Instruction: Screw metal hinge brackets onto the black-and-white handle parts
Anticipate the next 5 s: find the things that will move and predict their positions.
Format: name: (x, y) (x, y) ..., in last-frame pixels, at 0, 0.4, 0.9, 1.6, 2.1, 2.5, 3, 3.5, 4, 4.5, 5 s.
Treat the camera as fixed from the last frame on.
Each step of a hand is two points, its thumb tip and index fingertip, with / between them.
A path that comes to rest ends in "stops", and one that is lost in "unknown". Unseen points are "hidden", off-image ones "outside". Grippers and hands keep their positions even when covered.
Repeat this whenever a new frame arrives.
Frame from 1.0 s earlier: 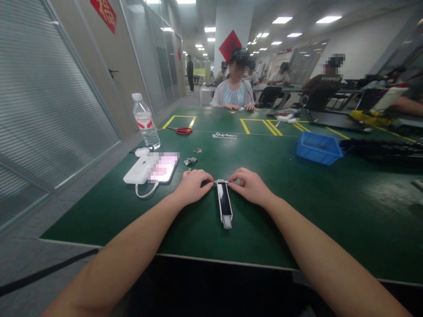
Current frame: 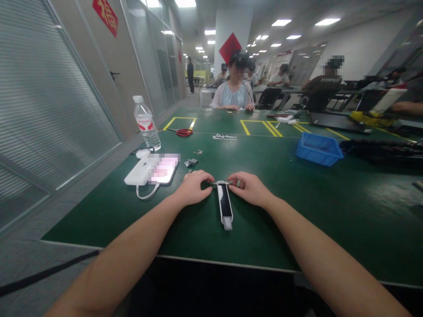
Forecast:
metal hinge bracket: (193, 162) (194, 162) (195, 161) (194, 161) (195, 162) (194, 162) (194, 163) (193, 165) (202, 172) (205, 178) (207, 180)
left hand: (210, 188)/(214, 184) (193, 172)/(196, 163) (197, 175)/(193, 161) (198, 176)/(196, 168) (198, 175)/(196, 168) (198, 175)/(196, 166) (197, 175)/(196, 162) (195, 166)/(197, 156) (203, 176)/(204, 169) (205, 182)/(210, 174) (205, 184)/(210, 178)

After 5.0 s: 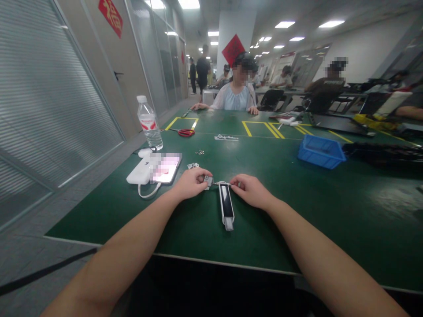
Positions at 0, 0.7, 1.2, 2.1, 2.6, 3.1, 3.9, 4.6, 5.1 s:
metal hinge bracket: (193, 166) (193, 166) (193, 166) (193, 166) (193, 166) (193, 166) (196, 166) (195, 167) (200, 172)
left hand: (206, 184)/(212, 178) (211, 187)/(213, 178) (212, 187)/(216, 177) (214, 189)/(215, 183) (215, 188)/(216, 182) (214, 189)/(216, 181) (198, 175)/(198, 169) (196, 169)/(203, 163) (207, 175)/(208, 170)

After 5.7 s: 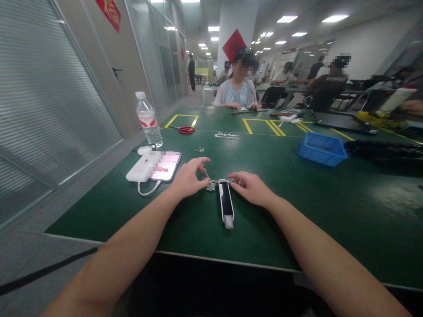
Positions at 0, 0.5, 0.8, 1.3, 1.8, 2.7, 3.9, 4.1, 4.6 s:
metal hinge bracket: (203, 171) (204, 173) (204, 172) (216, 173) (223, 178) (244, 176) (237, 184) stops
left hand: (207, 179)/(210, 162) (207, 182)/(213, 160) (207, 178)/(212, 155) (219, 181)/(225, 162) (224, 183)/(228, 169) (210, 179)/(212, 178) (213, 183)/(214, 183) stops
right hand: (231, 184)/(227, 179) (231, 184)/(227, 179) (232, 184)/(227, 180) (230, 184)/(226, 176) (225, 184)/(223, 184) (248, 172)/(244, 168) (237, 178)/(232, 178) stops

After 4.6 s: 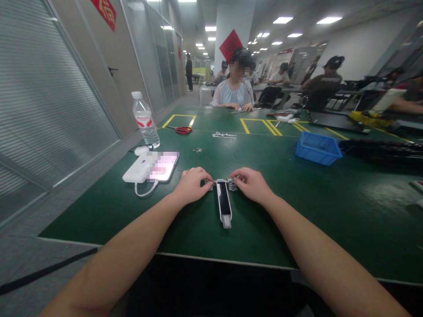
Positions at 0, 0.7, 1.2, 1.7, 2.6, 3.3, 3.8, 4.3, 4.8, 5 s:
left hand: (211, 183)/(212, 183) (212, 185)/(212, 184) (212, 183)/(211, 180) (187, 174)/(193, 161) (202, 178)/(206, 171) (203, 181)/(211, 175) (206, 183)/(214, 178) (207, 183)/(214, 179) (210, 183)/(211, 181) (210, 183)/(212, 183)

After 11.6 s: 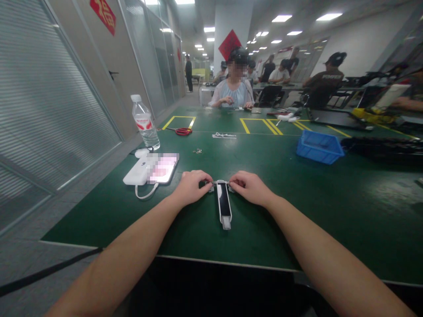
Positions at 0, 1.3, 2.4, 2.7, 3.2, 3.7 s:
left hand: (211, 185)/(212, 184) (211, 184)/(212, 185) (212, 178)/(217, 173) (220, 185)/(226, 182) (220, 185)/(224, 173) (212, 183)/(213, 184)
right hand: (231, 184)/(230, 187) (231, 185)/(230, 187) (232, 181)/(227, 176) (223, 183)/(221, 177) (227, 182)/(224, 173) (234, 184)/(232, 183)

